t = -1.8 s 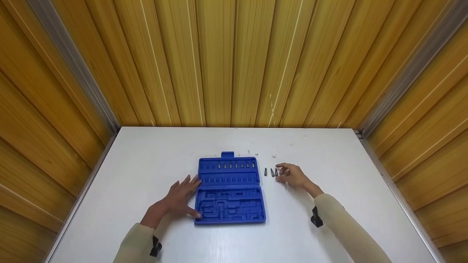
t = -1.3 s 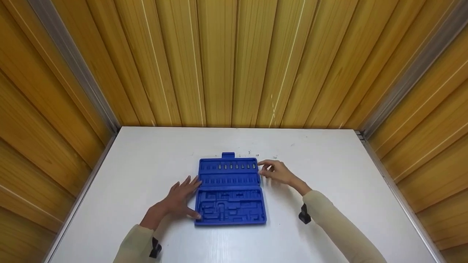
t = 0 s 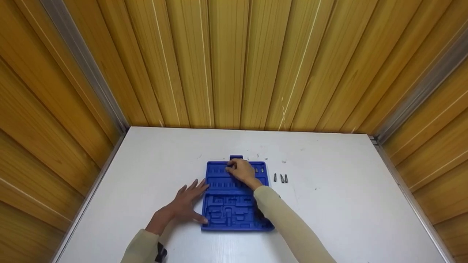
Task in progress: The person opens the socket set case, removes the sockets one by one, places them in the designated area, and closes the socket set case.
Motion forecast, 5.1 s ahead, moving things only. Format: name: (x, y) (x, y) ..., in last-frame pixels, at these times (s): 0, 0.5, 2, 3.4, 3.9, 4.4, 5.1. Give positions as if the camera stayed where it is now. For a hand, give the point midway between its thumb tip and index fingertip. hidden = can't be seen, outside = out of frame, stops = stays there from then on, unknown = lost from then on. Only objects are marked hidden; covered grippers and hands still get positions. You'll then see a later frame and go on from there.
small metal bit socket: (227, 169) (228, 168) (241, 168) (289, 175) (297, 177) (290, 178) (289, 179)
right hand: (230, 169) (231, 170) (247, 172) (292, 178) (299, 179) (293, 182) (293, 181)

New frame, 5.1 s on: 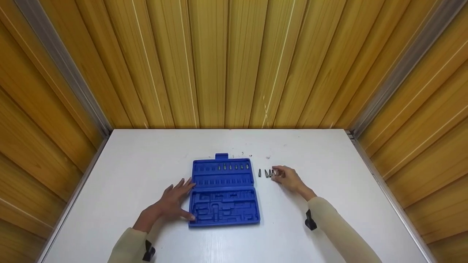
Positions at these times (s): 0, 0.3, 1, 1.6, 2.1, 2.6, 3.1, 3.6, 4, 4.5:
small metal bit socket: (219, 168) (219, 168) (219, 168) (220, 167) (220, 167) (219, 167) (220, 165) (227, 163) (235, 163) (257, 165)
right hand: (277, 175) (277, 172) (250, 164) (225, 167) (223, 168) (222, 170) (223, 170) (229, 165) (238, 165) (258, 168)

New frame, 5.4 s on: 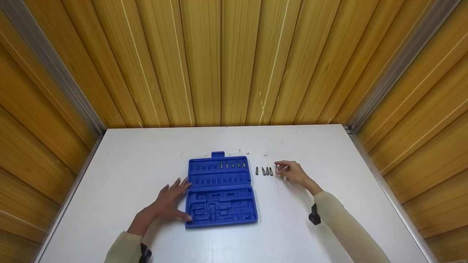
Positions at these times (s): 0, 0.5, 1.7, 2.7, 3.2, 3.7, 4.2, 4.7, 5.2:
small metal bit socket: (222, 166) (222, 166) (222, 166) (222, 165) (222, 164) (222, 163) (222, 163) (225, 162) (238, 163)
right hand: (280, 170) (279, 173) (268, 165) (226, 166) (225, 166) (224, 167) (226, 168) (228, 166) (240, 163)

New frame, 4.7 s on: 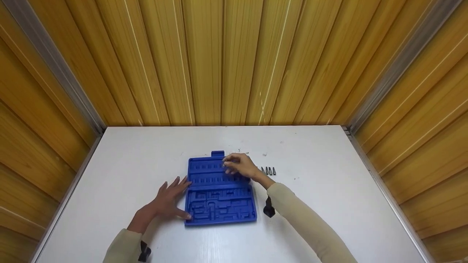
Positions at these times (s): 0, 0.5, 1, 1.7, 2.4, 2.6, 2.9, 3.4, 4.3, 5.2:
small metal bit socket: (224, 161) (238, 163) (244, 161) (255, 163) (275, 163) (279, 165) (280, 168) (279, 169) stops
right hand: (227, 165) (239, 162) (246, 163) (257, 166) (279, 166) (282, 168) (283, 171) (282, 173) (285, 169) (250, 166)

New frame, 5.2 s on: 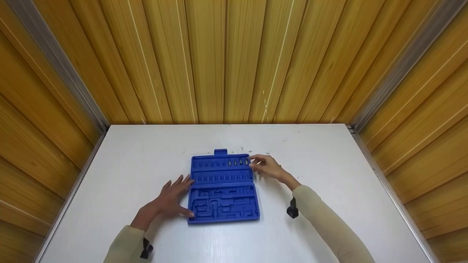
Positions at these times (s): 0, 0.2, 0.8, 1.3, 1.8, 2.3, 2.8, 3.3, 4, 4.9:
small metal bit socket: (230, 164) (230, 164) (231, 162) (231, 162) (230, 161) (234, 159) (237, 164) (246, 162) (257, 158) (281, 159)
right hand: (253, 165) (243, 163) (235, 161) (233, 163) (233, 165) (236, 165) (241, 169) (248, 164) (259, 159) (284, 161)

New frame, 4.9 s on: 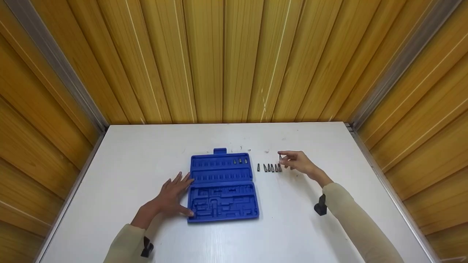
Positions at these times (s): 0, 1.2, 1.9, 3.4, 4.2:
small metal bit socket: (280, 157) (283, 167) stops
right hand: (283, 159) (286, 170) (287, 167) (240, 161) (238, 162)

